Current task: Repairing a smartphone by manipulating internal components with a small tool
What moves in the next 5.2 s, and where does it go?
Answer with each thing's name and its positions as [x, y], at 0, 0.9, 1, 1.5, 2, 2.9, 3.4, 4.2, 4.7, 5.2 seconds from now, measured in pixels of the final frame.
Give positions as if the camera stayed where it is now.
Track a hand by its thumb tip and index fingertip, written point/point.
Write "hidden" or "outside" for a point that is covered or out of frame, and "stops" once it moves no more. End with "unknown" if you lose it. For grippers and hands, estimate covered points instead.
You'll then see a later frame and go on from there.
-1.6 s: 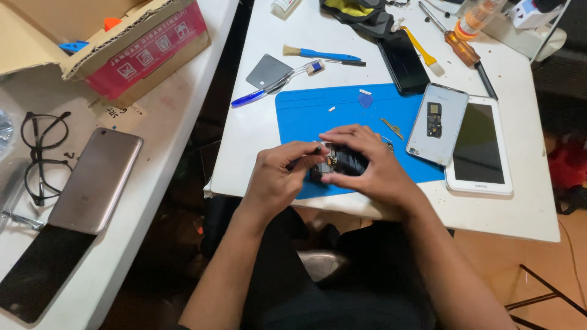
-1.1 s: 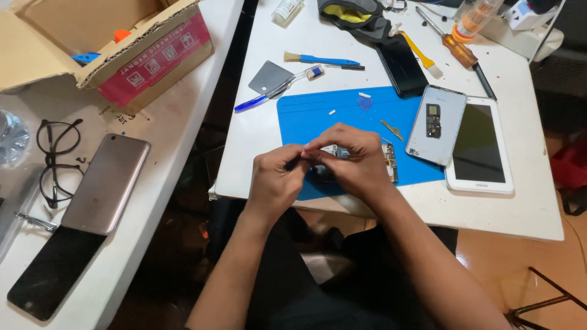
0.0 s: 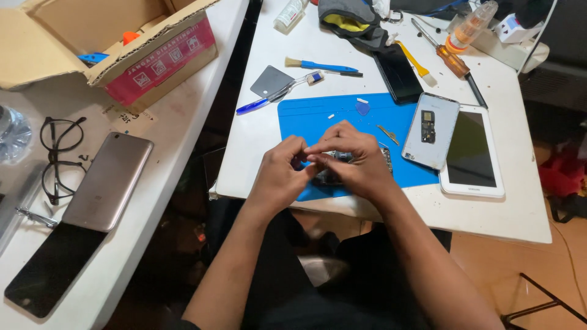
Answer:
opened smartphone with exposed internals: [350, 165] [350, 165] [350, 165] [350, 165] [350, 165] [350, 167] [350, 167] [349, 167] [350, 165] [360, 152]
small black precision screwdriver: hidden hidden hidden [297, 160] [306, 143] [313, 149] [314, 149] [309, 144] [306, 141] [338, 138]
left hand: [317, 164]/[309, 162] [320, 162]/[308, 160] [320, 161]/[317, 160] [317, 162]/[320, 155] [308, 150]/[312, 132] [313, 157]/[316, 140] [313, 156]/[316, 139] [320, 163]/[314, 154] [311, 147]/[301, 140] [322, 127]/[306, 101]
right hand: [313, 157]/[308, 154] [310, 151]/[313, 142] [310, 156]/[308, 141] [315, 158]/[314, 153] [328, 146]/[325, 139] [329, 148]/[325, 143] [329, 150]/[324, 144] [317, 157]/[308, 148] [325, 190]/[330, 141] [336, 173]/[353, 121]

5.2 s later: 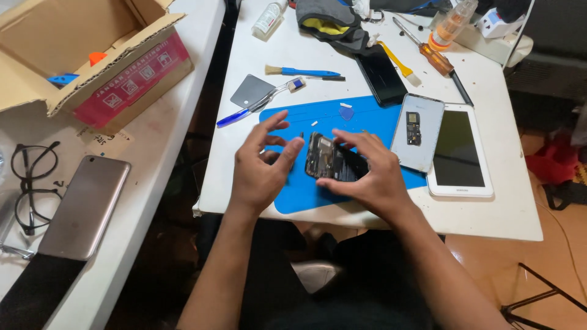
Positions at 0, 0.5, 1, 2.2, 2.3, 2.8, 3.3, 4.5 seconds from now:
opened smartphone with exposed internals: [341, 161] [351, 151] [340, 165] [321, 145] [310, 141] [302, 138] [299, 136] [291, 137]
left hand: [300, 139]/[284, 113] [359, 191]/[350, 123] [334, 194]/[342, 151] [304, 165]/[323, 138] [292, 151]/[310, 135] [286, 141]/[310, 153] [283, 145]/[307, 140] [272, 142]/[303, 149]
right hand: [319, 183]/[333, 130] [382, 133]/[352, 130] [369, 128]/[347, 117] [387, 123]/[392, 127] [379, 126]/[383, 127] [369, 149]/[368, 143] [351, 153]/[353, 149] [360, 125]/[356, 124]

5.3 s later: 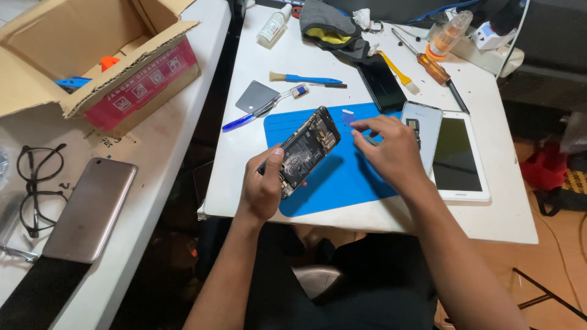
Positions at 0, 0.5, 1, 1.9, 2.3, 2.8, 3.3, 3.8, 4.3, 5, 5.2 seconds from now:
opened smartphone with exposed internals: [302, 152] [311, 163] [324, 174] [323, 170] [325, 172] [322, 172] [323, 173] [320, 166] [320, 160] [316, 168] [317, 169]
left hand: [280, 148]/[310, 164] [288, 155]/[308, 143] [309, 175]/[322, 157] [302, 167]/[314, 154] [310, 172]/[319, 155] [310, 172]/[317, 153] [313, 174]/[320, 157] [303, 165]/[311, 149] [297, 159]/[308, 147] [292, 159]/[305, 143] [293, 161]/[304, 145]
right hand: [352, 131]/[352, 127] [349, 149]/[349, 135] [352, 152]/[352, 145] [357, 151]/[362, 136] [359, 152]/[363, 143] [350, 144]/[354, 129] [354, 144]/[356, 131] [357, 140]/[364, 118] [365, 157]/[364, 132] [364, 170]/[361, 153] [366, 171]/[361, 154]

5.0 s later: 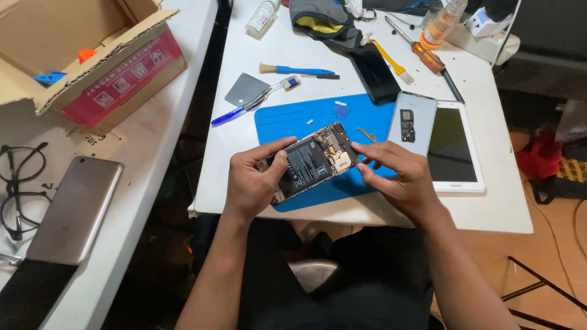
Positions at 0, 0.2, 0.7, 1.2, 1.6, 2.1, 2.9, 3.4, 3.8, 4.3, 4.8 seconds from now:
opened smartphone with exposed internals: [308, 162] [309, 164] [309, 163] [311, 166] [311, 163] [313, 163] [348, 156] [342, 176] [341, 173] [344, 175] [345, 174]
small black precision screwdriver: [305, 150] [305, 150] [305, 150] [305, 150] [305, 150] [305, 150] [305, 150] [307, 148] [278, 144] [282, 180] [287, 172]
left hand: [283, 154]/[296, 137] [285, 156]/[296, 139] [285, 155]/[295, 139] [288, 158]/[298, 142] [292, 156]/[302, 138] [295, 160]/[306, 141] [342, 200]/[342, 178] [308, 149]/[303, 148] [283, 147]/[271, 125] [290, 184]/[285, 183] [284, 178]/[302, 173]
right hand: [358, 163]/[354, 147] [359, 165]/[354, 148] [363, 166]/[359, 150] [358, 174]/[358, 152] [351, 170]/[357, 146] [352, 159]/[357, 144] [335, 163]/[350, 118] [337, 201]/[322, 151] [335, 201]/[318, 157] [313, 209]/[315, 147] [308, 205]/[309, 157]

